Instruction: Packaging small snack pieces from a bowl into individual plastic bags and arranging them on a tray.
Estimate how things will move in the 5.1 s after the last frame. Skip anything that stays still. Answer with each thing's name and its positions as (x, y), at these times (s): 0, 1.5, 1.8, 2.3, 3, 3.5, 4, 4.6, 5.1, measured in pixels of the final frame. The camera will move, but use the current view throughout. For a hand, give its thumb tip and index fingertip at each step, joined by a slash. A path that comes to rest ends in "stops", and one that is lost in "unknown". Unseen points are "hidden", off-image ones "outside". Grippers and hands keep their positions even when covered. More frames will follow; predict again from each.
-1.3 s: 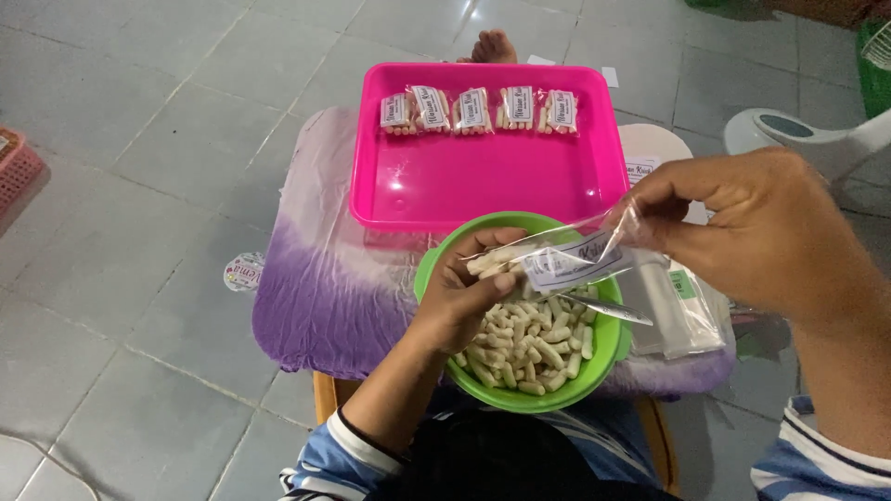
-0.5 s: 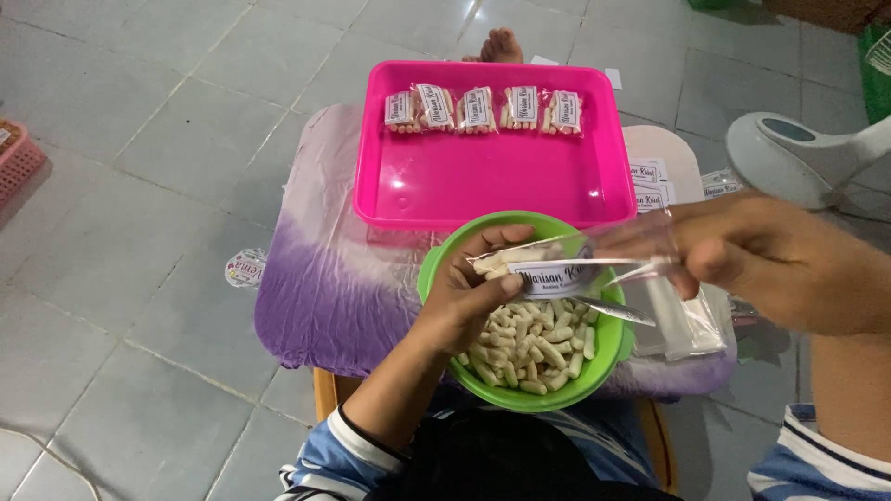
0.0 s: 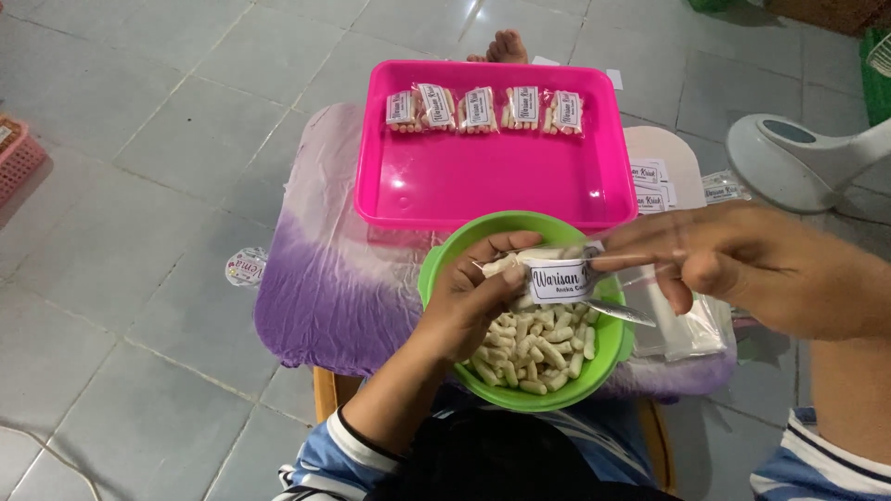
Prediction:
clear bag of snacks with label: (560, 274) (564, 268) (564, 264) (558, 257) (520, 283) (499, 274) (499, 258) (542, 266) (543, 271)
left hand: (518, 274)/(533, 240) (528, 301)/(518, 226) (525, 297)/(511, 224) (523, 280)/(499, 221) (469, 259)/(465, 205) (440, 251)/(433, 195) (437, 254)/(423, 197) (502, 291)/(493, 217) (515, 306)/(501, 224)
right hand: (687, 261)/(670, 301) (735, 216)/(631, 269) (736, 224)/(632, 275) (641, 279)/(601, 257) (616, 348)/(583, 330) (606, 344)/(569, 323) (617, 279)/(576, 262) (649, 270)/(644, 260) (629, 277)/(625, 260)

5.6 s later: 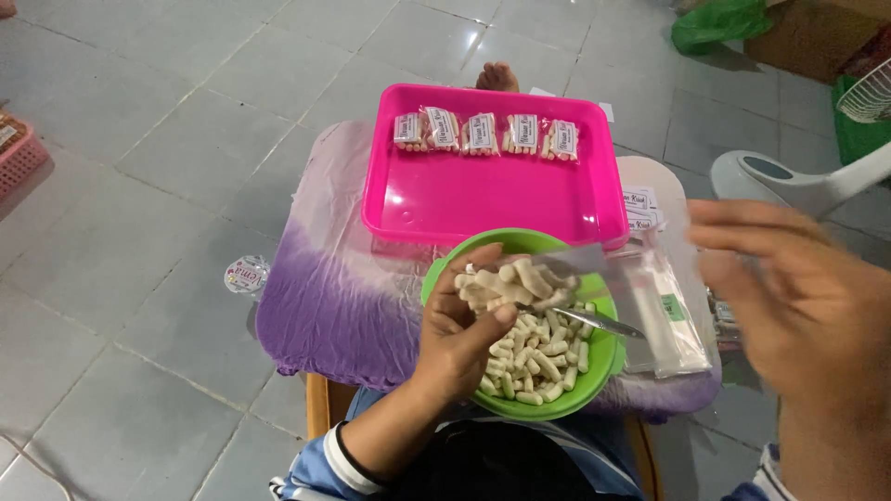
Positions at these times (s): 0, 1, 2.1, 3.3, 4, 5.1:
clear bag of snacks with label: (536, 283) (592, 286) (598, 317) (598, 323) (587, 298) (609, 349)
left hand: (514, 320)/(498, 255) (530, 358)/(531, 240) (557, 345)/(549, 255) (563, 345)/(569, 301) (563, 335)/(567, 292) (568, 354)/(576, 307)
right hand: (704, 271)/(696, 244) (694, 261)/(695, 254) (803, 356)/(694, 341) (714, 317)/(648, 305) (598, 333)/(601, 309) (742, 353)/(659, 362)

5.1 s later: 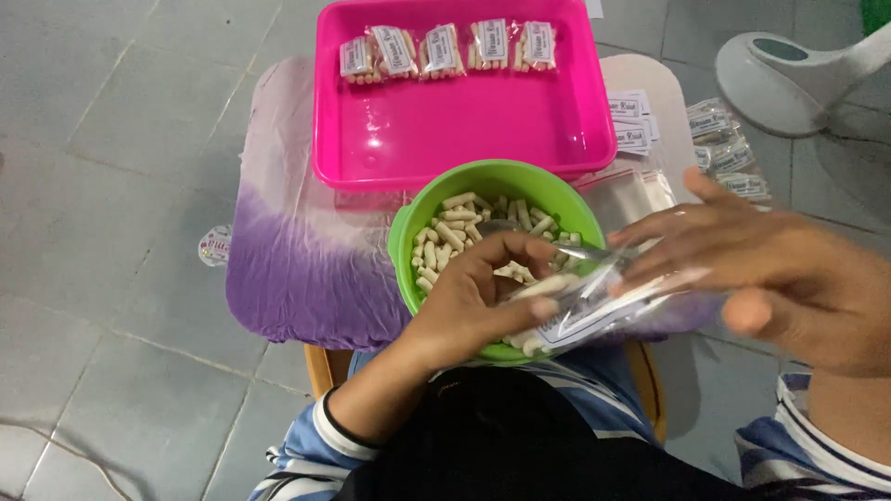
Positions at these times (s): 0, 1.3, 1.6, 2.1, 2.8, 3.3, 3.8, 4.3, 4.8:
clear bag of snacks with label: (585, 302) (555, 260) (554, 262) (583, 288) (554, 276) (544, 270) (558, 260) (550, 260) (553, 318)
left hand: (543, 310)/(551, 257) (530, 280)/(528, 218) (532, 280)/(523, 213) (541, 312)/(554, 246) (547, 257)/(551, 245) (530, 233)/(544, 243) (573, 268)/(557, 214) (519, 241)/(516, 236) (533, 296)/(533, 291)
right hand: (729, 301)/(641, 311) (741, 270)/(621, 280) (708, 295)/(647, 300) (655, 231)/(673, 210) (591, 248)/(581, 244) (578, 241)/(571, 243) (582, 227)/(580, 224) (611, 258)/(611, 219) (572, 309)/(567, 298)

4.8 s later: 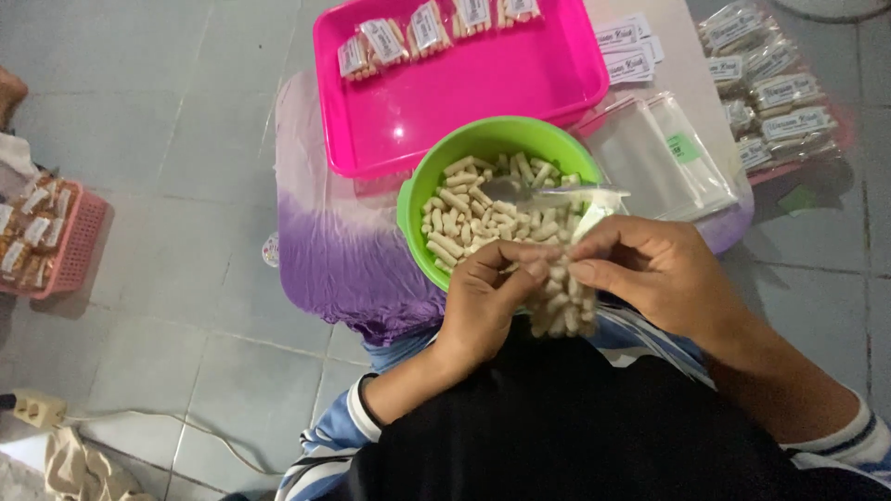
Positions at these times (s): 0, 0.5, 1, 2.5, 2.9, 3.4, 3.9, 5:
clear bag of snacks with label: (562, 285) (557, 339) (563, 333) outside (417, 10) (511, 13) outside (519, 7)
left hand: (539, 267)/(540, 262) (531, 310)/(539, 311) (542, 345)/(540, 267) (395, 85)/(383, 63) (400, 96)/(406, 73) (435, 122)/(414, 70) (442, 119)/(410, 62) (516, 124)/(520, 51)
right hand: (579, 274)/(572, 263) (591, 316)/(579, 312) (612, 316)/(580, 324) (505, 13)/outside (447, 28)/(451, 3) (547, 21)/outside (528, 5)/outside (541, 17)/outside

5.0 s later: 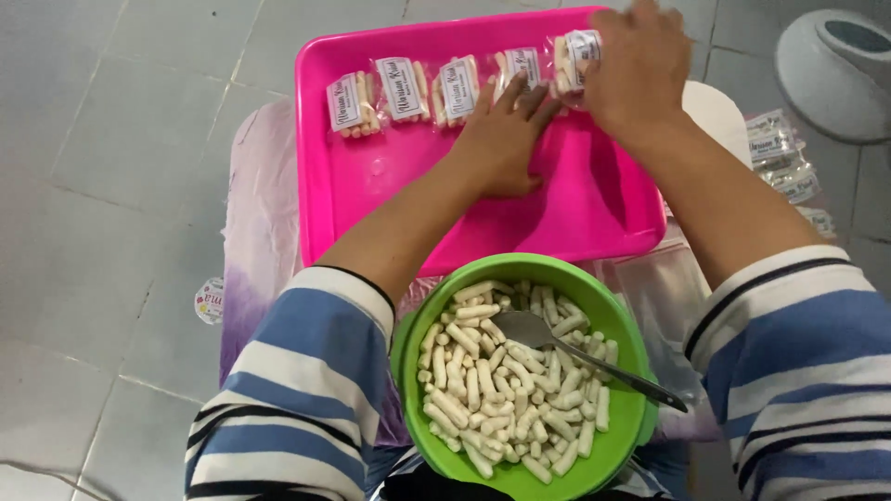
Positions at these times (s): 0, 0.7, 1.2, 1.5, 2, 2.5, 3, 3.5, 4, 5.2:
clear bag of snacks with label: (581, 58) (604, 61) stops
empty clear plastic bag: hidden hidden (684, 300) (684, 300) (684, 300) (684, 300) (695, 294) (834, 212) (555, 298) (552, 325)
left hand: (536, 179)/(557, 95) (528, 180)/(541, 97) (429, 236)/(417, 152) (435, 237)/(426, 157) (404, 214)/(382, 146) (401, 216)/(376, 156) (395, 214)/(371, 156) (470, 289)/(462, 203) (525, 309)/(532, 302) (531, 357)/(515, 364)
right hand: (591, 61)/(609, 32) (598, 73)/(621, 26) (687, 174)/(720, 175) (694, 177)/(711, 182) (707, 170)/(709, 163) (675, 250)/(710, 247) (725, 248)/(731, 238) (886, 224)/(887, 205) (591, 352)/(591, 285) (588, 386)/(547, 305)

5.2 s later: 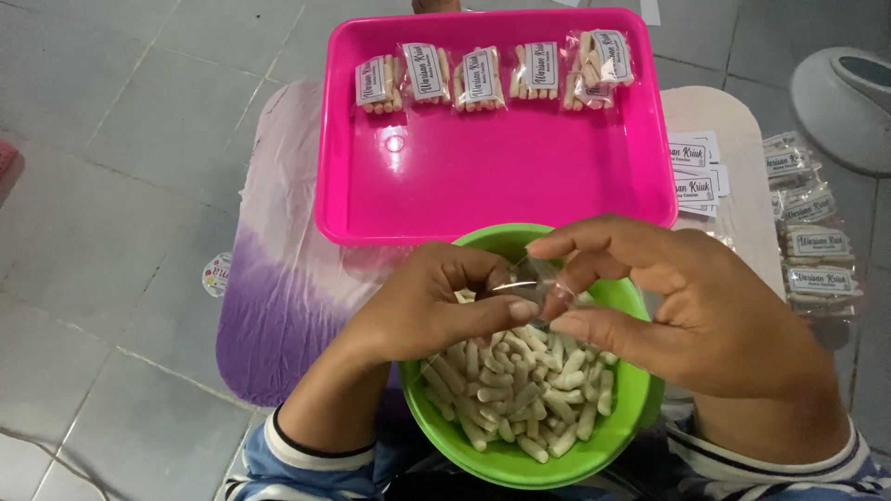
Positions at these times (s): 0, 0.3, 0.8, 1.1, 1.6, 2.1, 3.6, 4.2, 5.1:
empty clear plastic bag: (540, 285) (555, 277) (570, 260) (565, 273) (559, 274) (520, 202) (513, 214) (574, 270) (591, 226)
left hand: (519, 316)/(504, 323) (519, 296)/(510, 297) (510, 273)/(504, 265) (521, 290)/(518, 283) (515, 279)/(511, 269) (435, 211)/(393, 145) (476, 267)/(390, 131) (510, 288)/(533, 203) (472, 233)/(472, 174)
right hand: (570, 332)/(535, 253) (575, 319)/(556, 223) (588, 292)/(609, 236) (569, 316)/(567, 264) (587, 307)/(562, 271) (583, 313)/(532, 263) (594, 290)/(562, 228) (594, 364)/(542, 285) (669, 292)/(611, 265)

